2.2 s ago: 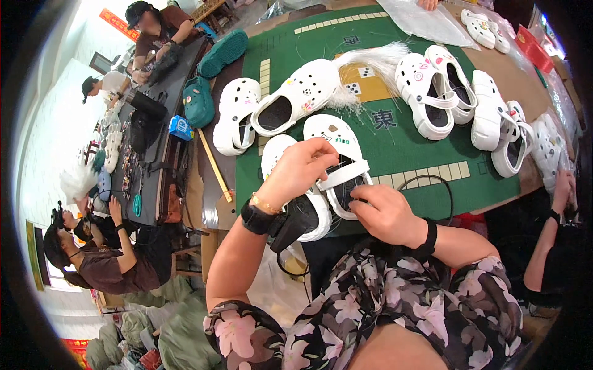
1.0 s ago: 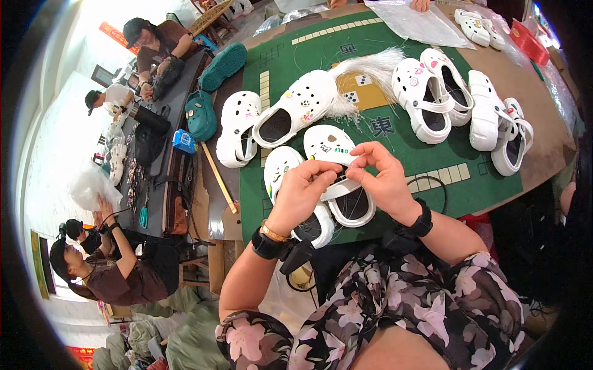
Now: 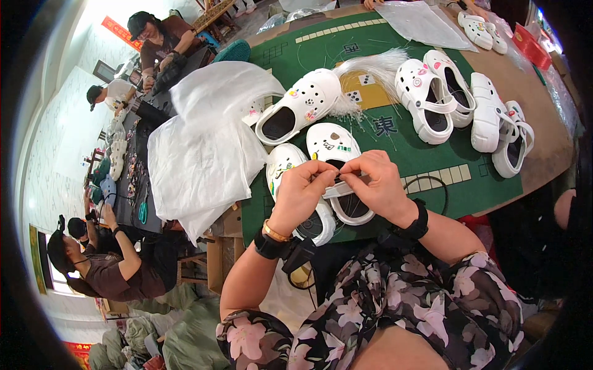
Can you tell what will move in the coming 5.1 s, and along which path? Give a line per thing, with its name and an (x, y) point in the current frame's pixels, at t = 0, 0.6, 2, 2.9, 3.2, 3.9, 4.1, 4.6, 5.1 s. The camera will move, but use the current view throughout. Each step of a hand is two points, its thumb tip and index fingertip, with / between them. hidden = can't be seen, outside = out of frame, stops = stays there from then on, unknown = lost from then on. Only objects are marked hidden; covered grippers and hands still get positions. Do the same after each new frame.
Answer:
stack of translucent plastic bags: (204, 166) (204, 166) (204, 166) (190, 166) (196, 171) (301, 55) (378, 99) (391, 118) (386, 111)
clear plastic bag: (227, 85) (227, 85) (227, 85) (227, 85) (227, 85) (227, 85) (227, 85) (225, 153) (224, 148)
left hand: (331, 173)/(333, 174) (334, 178)/(336, 180) (240, 208)/(250, 208) (225, 217)/(233, 212) (196, 219)/(208, 215) (389, 107)/(376, 85) (378, 114)/(366, 91) (200, 187)/(197, 190) (201, 185)/(199, 187)
right hand: (345, 176)/(347, 174) (348, 178)/(349, 176) (362, 182)/(357, 178) (343, 203)/(338, 183) (346, 205)/(344, 189) (353, 206)/(348, 194) (354, 209)/(349, 194) (353, 205)/(351, 188) (391, 167)/(388, 150)

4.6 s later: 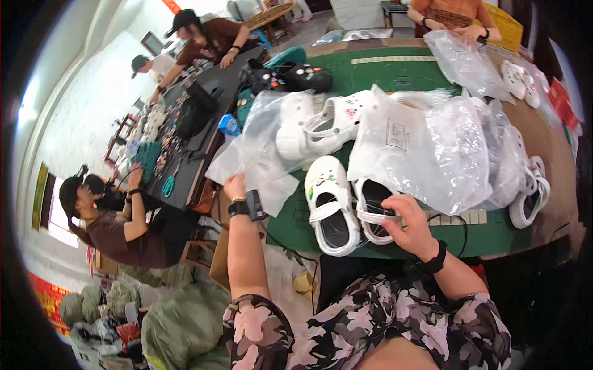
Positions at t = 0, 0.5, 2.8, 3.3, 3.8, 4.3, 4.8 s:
white clog with green and yellow charms: (332, 205) (332, 205) (332, 205) (332, 205) (348, 215) (506, 95) (513, 137)
white clog with brown and green charms: (375, 205) (375, 205) (375, 205) (371, 191) (383, 184) (534, 96) (536, 122)
stack of translucent plastic bags: (426, 153) (422, 145) (556, 143) (535, 154) (535, 154) hidden hidden
clear plastic bag: (258, 153) (257, 148) (272, 41) (272, 41) (272, 41) (272, 41) hidden
left hand: (225, 180)/(221, 182) (226, 178)/(222, 179) (299, 205)/(293, 191) (299, 212)/(294, 204) (298, 216)/(293, 209) (297, 217)/(294, 209) (304, 217)/(301, 210)
right hand: (378, 226)/(379, 209) (416, 197)/(416, 181) (548, 142)/(547, 140) (374, 231)/(364, 194) (372, 196)/(368, 184) (540, 100)/(534, 87) (527, 105)/(519, 95)

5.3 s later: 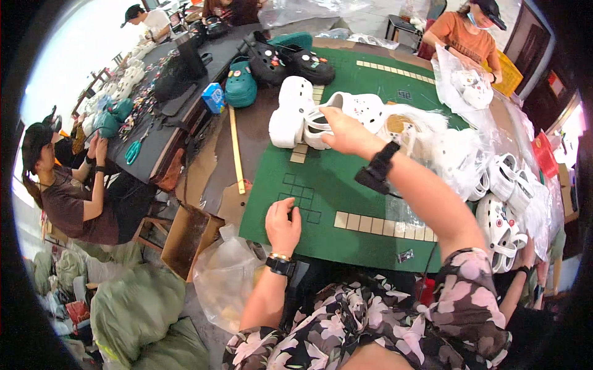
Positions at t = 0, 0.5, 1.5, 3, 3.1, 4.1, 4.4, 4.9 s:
white clog with yellow charm: (290, 112) (290, 112) (290, 112) (290, 112) (290, 112) (313, 190) stops
white clog with pink and yellow charms: (346, 117) (331, 170) (366, 194) stops
left hand: (294, 209)/(291, 202) (287, 199)/(263, 180) (283, 221)/(276, 202) (341, 226)/(350, 205) (342, 233)/(353, 215) (317, 224)/(320, 209) stops
right hand: (324, 137)/(322, 111) (348, 210)/(349, 198) (392, 217)/(401, 192) (449, 190)/(446, 182) (424, 193)/(419, 186) (414, 189)/(416, 189) (414, 190)/(416, 190) (413, 197)/(414, 197)

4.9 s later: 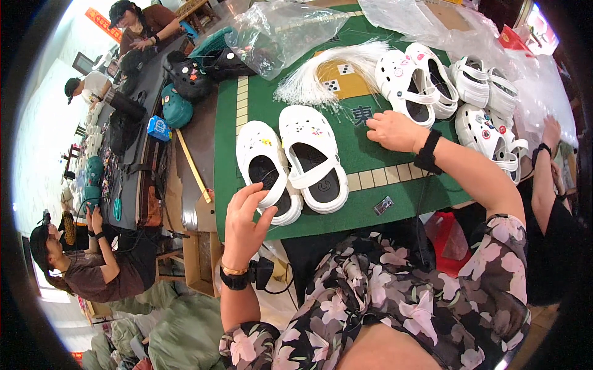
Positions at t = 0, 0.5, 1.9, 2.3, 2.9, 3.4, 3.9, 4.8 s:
thin plastic loop fastener: hidden (365, 115) (321, 220) (286, 228) (272, 185) (274, 189) (253, 186) (312, 174)
left hand: (272, 210)/(266, 194) (265, 206)/(259, 188) (327, 230)/(322, 224) (260, 210)/(255, 201) (258, 179)/(255, 178) (255, 180)/(256, 177) (225, 164)/(236, 162) (300, 158)/(304, 161)
right hand: (379, 139)/(381, 138) (369, 121)/(368, 112) (325, 220)/(324, 217) (311, 218)/(320, 219) (292, 203)/(297, 200) (296, 209)/(302, 204) (366, 188)/(369, 185) (328, 211)/(324, 199)

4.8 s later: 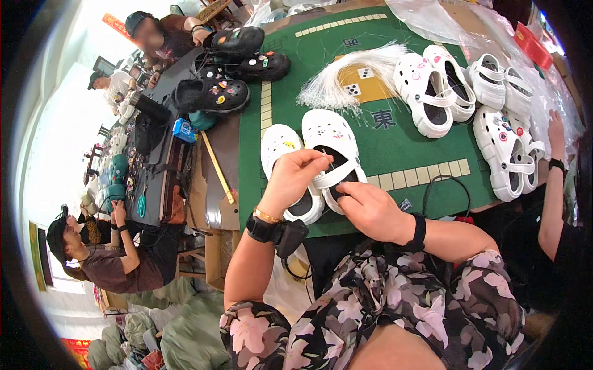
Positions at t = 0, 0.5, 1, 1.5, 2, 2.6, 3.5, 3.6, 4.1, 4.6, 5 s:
thin plastic loop fastener: (334, 176) (338, 165) (328, 166) (323, 169) (323, 171) (311, 176) hidden hidden hidden hidden hidden
left hand: (323, 160)/(326, 163) (329, 173)/(332, 168) (321, 172)/(322, 165) (316, 170)/(316, 166) (317, 172)/(318, 169) (305, 184)/(300, 183) (304, 186)/(300, 185) (304, 186)/(301, 184) (311, 195)/(308, 192) (314, 198)/(317, 192) (320, 203)/(316, 203)
right hand: (348, 211)/(344, 200) (347, 166)/(339, 155) (338, 167)/(337, 163) (331, 173)/(334, 169) (329, 174)/(331, 169) (317, 179)/(313, 167) (307, 195)/(308, 188) (306, 196)/(308, 190) (311, 202)/(317, 197) (315, 205)/(318, 200) (326, 206)/(327, 201)

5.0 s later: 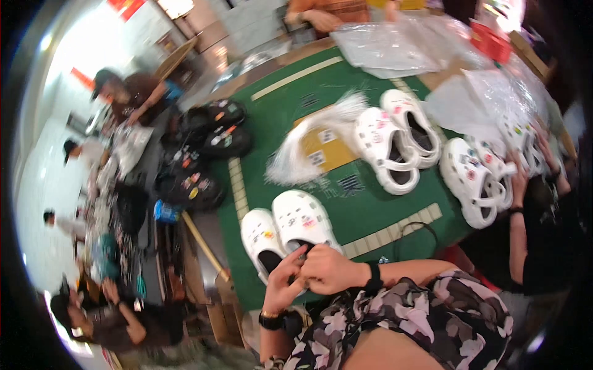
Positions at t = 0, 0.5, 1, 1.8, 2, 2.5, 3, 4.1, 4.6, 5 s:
white clog with yellow charm: (267, 245) (267, 245) (270, 255) (380, 141) (430, 114) hidden hidden hidden hidden hidden
white clog with pink and yellow charms: (307, 231) (307, 231) (306, 233) (402, 116) (444, 100) hidden hidden hidden hidden hidden
black clog with green and yellow charms: (190, 188) (190, 188) (190, 188) (190, 188) (190, 188) (190, 188) (190, 188) (208, 223) (240, 262) (243, 258)
black clog with colorful charms: (211, 116) (211, 116) (211, 116) (211, 116) (211, 116) (211, 116) (210, 115) (205, 174) (284, 245) (287, 241)
left hand: (304, 279)/(300, 278) (284, 274)/(282, 268) (261, 272)/(258, 267) (271, 270)/(264, 264) (275, 268)/(268, 262) (281, 268)/(275, 264) (288, 272)/(282, 268) (260, 281)/(245, 279) (262, 294)/(244, 287) (269, 284)/(261, 277)
right hand: (309, 281)/(309, 278) (311, 273)/(305, 261) (288, 279)/(304, 263) (417, 139)/(429, 138) (454, 115)/(463, 116) (291, 87)/(300, 82) (221, 121)/(218, 116) (217, 200)/(216, 199) (284, 239)/(276, 236) (323, 270)/(298, 242)

